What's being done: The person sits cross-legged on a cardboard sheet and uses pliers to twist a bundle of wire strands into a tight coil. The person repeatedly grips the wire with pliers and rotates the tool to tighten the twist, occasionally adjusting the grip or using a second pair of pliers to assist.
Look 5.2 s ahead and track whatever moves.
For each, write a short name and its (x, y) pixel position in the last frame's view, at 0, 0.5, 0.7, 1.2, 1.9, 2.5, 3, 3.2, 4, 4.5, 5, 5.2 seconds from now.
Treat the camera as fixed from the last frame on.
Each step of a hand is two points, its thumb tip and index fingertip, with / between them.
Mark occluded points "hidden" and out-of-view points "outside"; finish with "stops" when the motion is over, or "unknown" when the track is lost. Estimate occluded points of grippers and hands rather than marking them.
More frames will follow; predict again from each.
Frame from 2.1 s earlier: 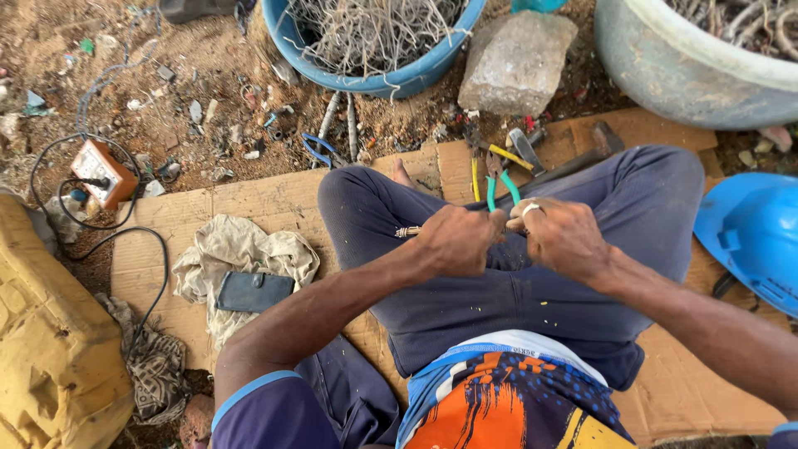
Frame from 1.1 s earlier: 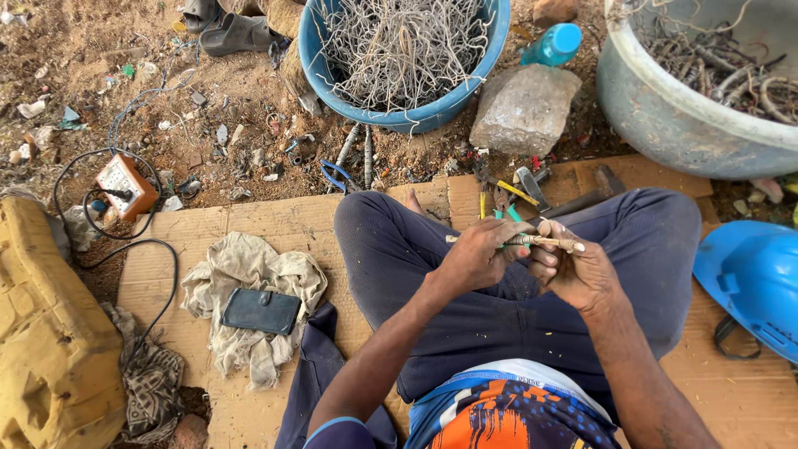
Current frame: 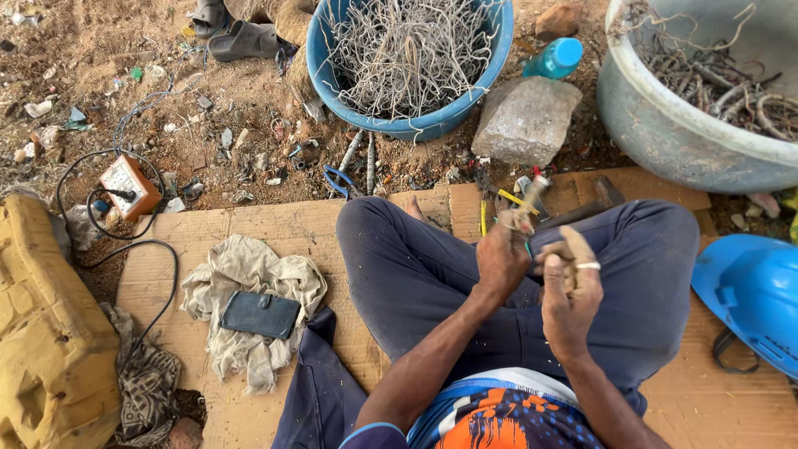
twisted wire bundle: (521, 215) (536, 213) (543, 215) (517, 246) (537, 219) (507, 242) (538, 222) (540, 219) (546, 240) (505, 286) (548, 244) (546, 251)
left hand: (533, 226)/(528, 220) (528, 206)/(533, 193) (534, 209)/(546, 198) (530, 205)/(529, 233) (535, 212)/(519, 194) (508, 211)/(520, 205) (538, 218)/(532, 202) (531, 212)/(533, 211) (546, 229)/(543, 213) (525, 242)/(538, 240) (539, 220)/(534, 198) (554, 239)/(555, 231)
right hand: (550, 252)/(557, 226) (542, 245)/(529, 244) (551, 242)/(535, 255) (528, 261)/(511, 282) (542, 238)/(540, 231) (522, 248)/(508, 262) (544, 232)/(542, 234) (549, 234)/(533, 241) (542, 247)/(538, 262) (521, 286)/(516, 308) (547, 250)/(537, 265) (537, 254)/(531, 270)

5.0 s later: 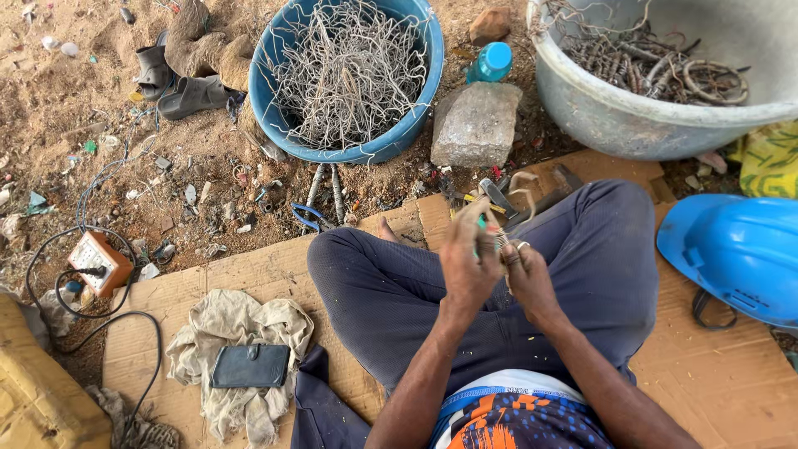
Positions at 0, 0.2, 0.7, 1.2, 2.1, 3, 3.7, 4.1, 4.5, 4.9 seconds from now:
twisted wire bundle: (503, 243) (503, 249) (503, 243) (484, 242) (487, 235) (476, 234) (485, 247) (476, 219) (480, 231) (479, 219)
left hand: (486, 224)/(478, 204) (506, 238)/(506, 230) (511, 239)/(499, 212) (458, 220)/(452, 220) (489, 230)/(492, 230) (435, 214)/(439, 201) (456, 213)/(454, 210) (487, 238)/(493, 229) (442, 202)/(448, 195) (474, 228)/(477, 227)
right hand: (505, 248)/(500, 264) (497, 254)/(496, 269) (503, 246)/(498, 258) (491, 251)/(482, 274) (485, 244)/(487, 251) (485, 241)/(476, 254) (496, 252)/(488, 273) (479, 235)/(478, 235) (484, 235)/(479, 250) (492, 225)/(478, 229)

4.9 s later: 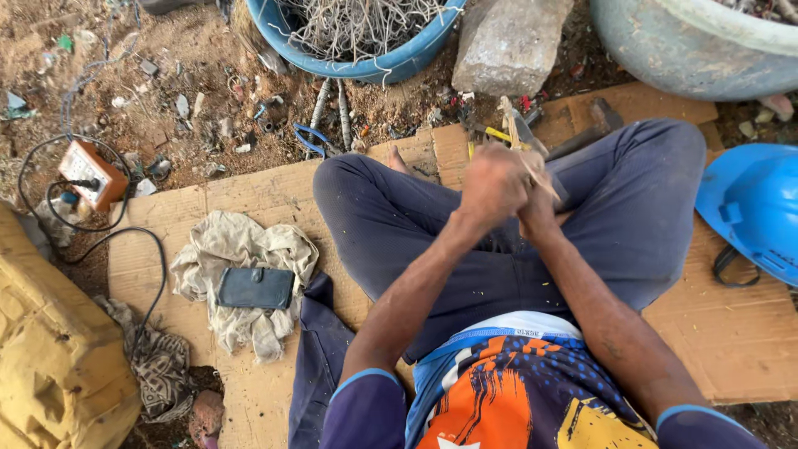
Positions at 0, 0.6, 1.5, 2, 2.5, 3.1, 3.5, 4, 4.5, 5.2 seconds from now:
twisted wire bundle: (519, 152) (523, 160) (537, 160) (518, 165) (543, 159) (536, 157) (540, 165) (424, 149) (463, 152) (474, 154)
green-handled pliers: (502, 163) (502, 163) (502, 163) (502, 163) (502, 163) (502, 163) (502, 163) (502, 163) (490, 167) (573, 182)
left hand: (513, 163)/(518, 162) (531, 178)/(535, 173) (506, 162)/(513, 163) (500, 142)/(507, 138) outside/(418, 16) (433, 36)/(442, 20) (518, 174)/(533, 152) (426, 160)/(433, 139) (467, 175)/(462, 144) (472, 179)/(461, 151)
right hand: (531, 159)/(514, 162) (514, 171)/(509, 171) (528, 170)/(526, 174) (510, 166)/(502, 178) (542, 168)/(529, 175) (545, 168)/(522, 169) (559, 178)/(527, 181) (562, 116)/(550, 119) (474, 167)/(504, 140) (561, 198)/(540, 169)

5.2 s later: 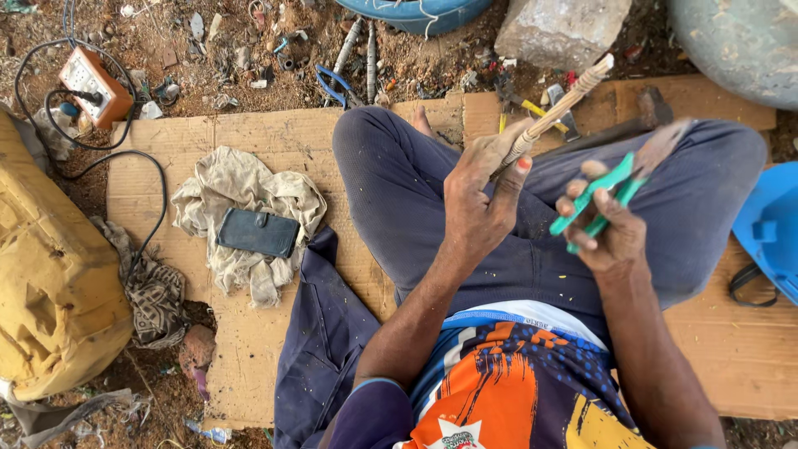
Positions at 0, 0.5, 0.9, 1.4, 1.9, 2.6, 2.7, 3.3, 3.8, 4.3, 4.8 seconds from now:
twisted wire bundle: (534, 130) (521, 162) (529, 185) (534, 189) (537, 191) (516, 202) (528, 217) (531, 70) (551, 87) (572, 149) (581, 116)
green-handled pliers: (623, 178) (701, 183) (688, 163) (677, 169) (669, 174) (638, 224) (643, 248) (568, 179) (535, 106) stops
left hand: (526, 158)/(520, 125) (535, 173)/(528, 145) (547, 200)/(547, 169) (542, 202)/(564, 170) (546, 202)/(566, 172) (545, 218)/(562, 209) (552, 230)/(567, 225) (514, 83)/(532, 48) (554, 104)/(547, 84) (575, 145)/(585, 168) (567, 125)/(566, 113)
right hand: (607, 193)/(588, 159) (676, 193)/(698, 143) (702, 173)/(713, 121) (729, 170)/(715, 127) (751, 181)/(743, 115) (664, 260)/(660, 242) (652, 285)/(652, 280) (561, 207)/(532, 207) (582, 103)/(564, 104) (594, 127)/(579, 132) (576, 128)/(569, 123)

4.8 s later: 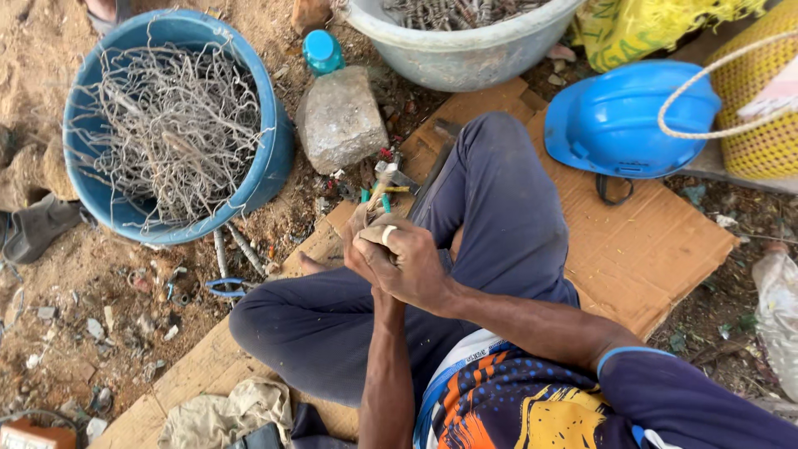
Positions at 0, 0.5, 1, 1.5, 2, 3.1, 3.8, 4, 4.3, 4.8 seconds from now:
twisted wire bundle: (372, 218) (351, 210) (352, 280) (376, 213) (361, 294) (373, 211) (367, 259) (358, 226) (368, 231) (371, 239)
left hand: (376, 221)/(370, 212) (364, 215)/(357, 200) (329, 237)/(357, 251) (335, 219)/(342, 211) (350, 220)/(367, 226) (353, 242)/(355, 245) (314, 207)/(312, 197) (358, 229)/(326, 208) (320, 242)/(327, 241) (302, 205)/(308, 193)
right hand: (364, 244)/(361, 239) (377, 227)/(370, 230) (373, 278)/(383, 309) (387, 222)/(378, 221) (385, 302)/(400, 314) (391, 209)/(391, 215) (382, 256)/(387, 278) (378, 227)/(385, 242) (387, 236)/(392, 260) (390, 244)/(398, 266)

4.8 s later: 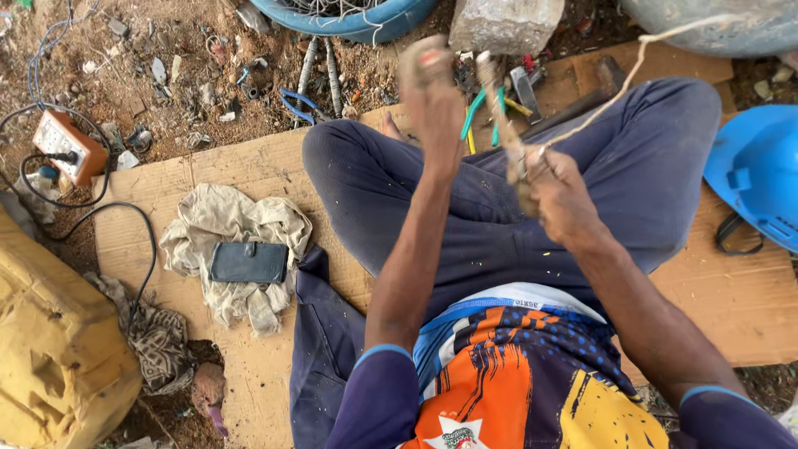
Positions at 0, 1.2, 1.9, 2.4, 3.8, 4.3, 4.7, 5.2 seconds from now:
twisted wire bundle: (510, 140) (545, 118) (508, 115) (510, 138) (528, 118) (500, 145) (540, 129) (508, 139)
left hand: (477, 58)/(488, 49) (525, 133)/(530, 125) (545, 136)/(543, 105) (477, 94)/(478, 81) (504, 120)/(508, 112) (478, 68)/(484, 68) (554, 164)/(560, 164) (471, 45)/(484, 49)
right hand: (527, 156)/(518, 184) (549, 137)/(539, 151) (532, 143)/(526, 148) (528, 145)/(514, 168) (527, 134)/(517, 150) (509, 156)/(501, 162) (516, 136)/(523, 148) (513, 145)/(507, 137)

